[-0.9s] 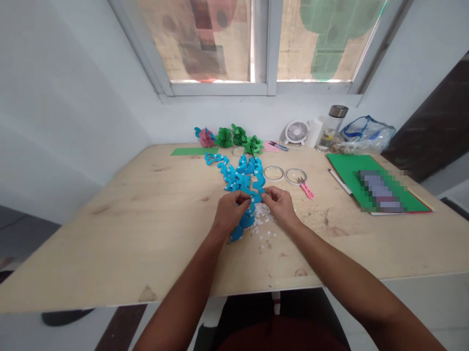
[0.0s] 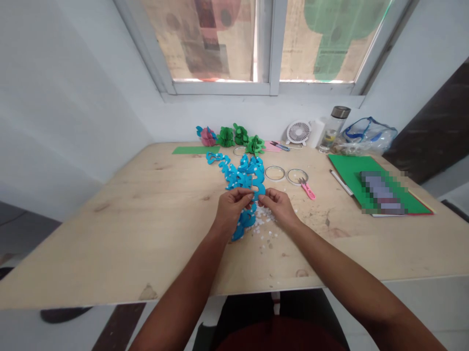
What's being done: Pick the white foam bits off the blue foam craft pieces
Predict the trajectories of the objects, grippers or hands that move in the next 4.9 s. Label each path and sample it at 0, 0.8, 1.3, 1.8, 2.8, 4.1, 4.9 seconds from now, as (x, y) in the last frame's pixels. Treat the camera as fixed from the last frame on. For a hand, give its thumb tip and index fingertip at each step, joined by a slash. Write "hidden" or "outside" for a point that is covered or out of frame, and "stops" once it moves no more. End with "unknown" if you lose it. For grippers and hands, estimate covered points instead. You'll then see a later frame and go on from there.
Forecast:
left hand: (256, 196)/(255, 195) (256, 198)/(257, 193) (255, 198)/(259, 198) (255, 198)/(258, 197) (253, 198)/(257, 198) (252, 198)/(255, 198) (256, 200)/(258, 204)

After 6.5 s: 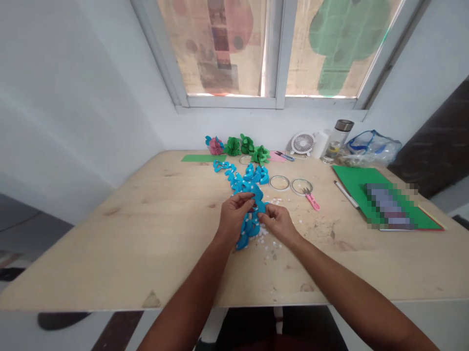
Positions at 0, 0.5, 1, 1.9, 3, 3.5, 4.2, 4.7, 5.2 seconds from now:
blue wavy foam piece: (259, 200) (265, 215) (265, 217) stops
left hand: (255, 200)/(254, 195) (264, 211)/(265, 207) (262, 206)/(265, 204) (258, 206)/(261, 205) (260, 206)/(262, 208) (254, 204)/(256, 206) (258, 205)/(259, 214) (257, 203)/(260, 208) (262, 204)/(262, 203)
right hand: (258, 215)/(266, 223) (267, 204)/(264, 204) (265, 207)/(264, 212) (265, 210)/(263, 215) (264, 211)/(265, 217) (264, 211)/(264, 217) (265, 207)/(264, 211) (264, 208)/(265, 213) (263, 211)/(261, 215)

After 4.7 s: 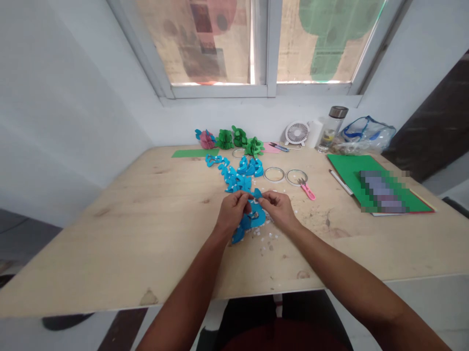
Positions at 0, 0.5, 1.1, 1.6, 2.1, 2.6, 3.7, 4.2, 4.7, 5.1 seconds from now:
blue wavy foam piece: hidden hidden hidden hidden hidden (245, 222) (253, 203) (249, 204) (247, 193) (254, 202)
left hand: (250, 195)/(254, 201) (255, 197)/(256, 196) (252, 194)/(251, 198) (243, 205)/(237, 211) (238, 210)/(237, 215) (248, 219)/(246, 220) (254, 204)/(254, 202) (248, 197)/(248, 195) (245, 198)/(244, 197) (256, 203)/(254, 207)
right hand: (258, 200)/(259, 206) (257, 204)/(256, 208) (254, 206)/(253, 210) (262, 195)/(263, 200) (262, 196)/(262, 200) (262, 196)/(262, 200) (257, 201)/(256, 203) (254, 209)/(252, 213) (255, 204)/(254, 206) (258, 200)/(258, 204)

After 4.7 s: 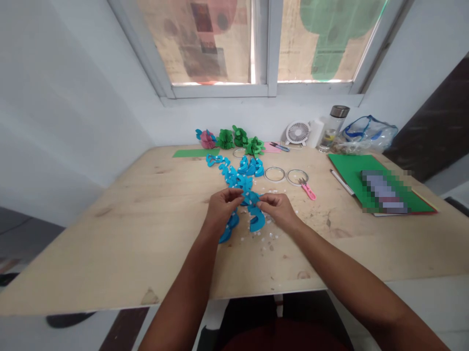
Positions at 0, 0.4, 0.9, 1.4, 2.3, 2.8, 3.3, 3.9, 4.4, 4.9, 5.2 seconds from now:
blue wavy foam piece: (256, 214) (259, 210) (260, 206) (260, 205) (260, 203) (259, 205) (258, 204) (257, 202) (257, 204) stops
blue wavy foam piece: (247, 193) (254, 203) (248, 202) (258, 205) (258, 203) (257, 205) (257, 204) (256, 202) (257, 204) stops
left hand: (245, 198)/(244, 197) (256, 203)/(255, 207) (247, 199)/(246, 200) (256, 204)/(255, 205) (257, 204)/(256, 201) (256, 205)/(255, 205) (256, 204)/(255, 205) (254, 202)/(253, 204) (255, 203)/(253, 204) (256, 203)/(254, 201) (253, 196)/(252, 190)
right hand: (255, 204)/(255, 206) (258, 200)/(258, 204) (261, 197)/(259, 200) (260, 196)/(260, 199) (260, 197)/(258, 200) (259, 197)/(257, 200) (259, 199)/(257, 200) (261, 196)/(257, 201) (260, 198)/(257, 200) stops

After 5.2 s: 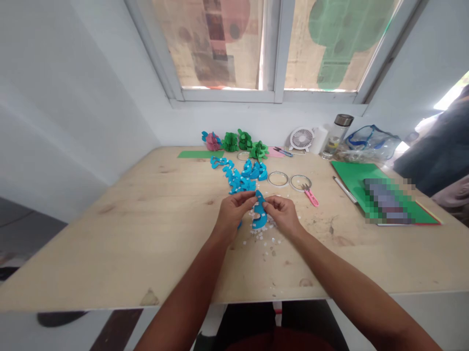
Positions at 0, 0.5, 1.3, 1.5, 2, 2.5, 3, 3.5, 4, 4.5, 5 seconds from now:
left hand: (258, 200)/(257, 194) (255, 198)/(255, 194) (256, 199)/(254, 201) (256, 199)/(254, 200) (258, 200)/(257, 202) (257, 201)/(259, 201) (259, 202)/(261, 204) (257, 202)/(259, 204) (247, 199)/(253, 201) (263, 206)/(265, 204) (257, 203)/(256, 204)

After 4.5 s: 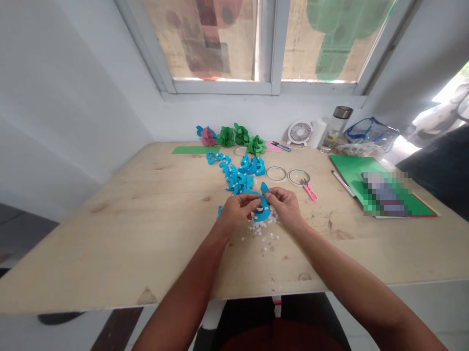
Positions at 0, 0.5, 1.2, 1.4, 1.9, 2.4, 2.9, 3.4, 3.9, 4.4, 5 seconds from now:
blue wavy foam piece: (264, 204) (258, 199) (265, 193) (265, 193) (266, 191) (267, 193) (264, 197) (259, 200) (256, 201) (254, 197) (254, 197)
blue wavy foam piece: (263, 204) (257, 199) (263, 195) (264, 194) (264, 193) (264, 196) (262, 199) (257, 201) (255, 201) (253, 197) (253, 197)
left hand: (261, 201)/(262, 200) (255, 198)/(254, 200) (261, 201)/(261, 203) (264, 201)/(263, 203) (264, 201)/(263, 207) (256, 201)/(262, 201) (249, 194)/(248, 185) (258, 198)/(256, 201) (255, 196)/(254, 200) (252, 193)/(251, 200) (252, 194)/(252, 198)
right hand: (265, 194)/(265, 198) (261, 200)/(262, 207) (265, 194)/(271, 205) (264, 194)/(272, 206) (265, 195)/(270, 206) (267, 193)/(270, 203) (266, 194)/(268, 203) (261, 200)/(271, 210) (260, 199)/(261, 207) (255, 204)/(256, 204) (258, 202)/(257, 203)

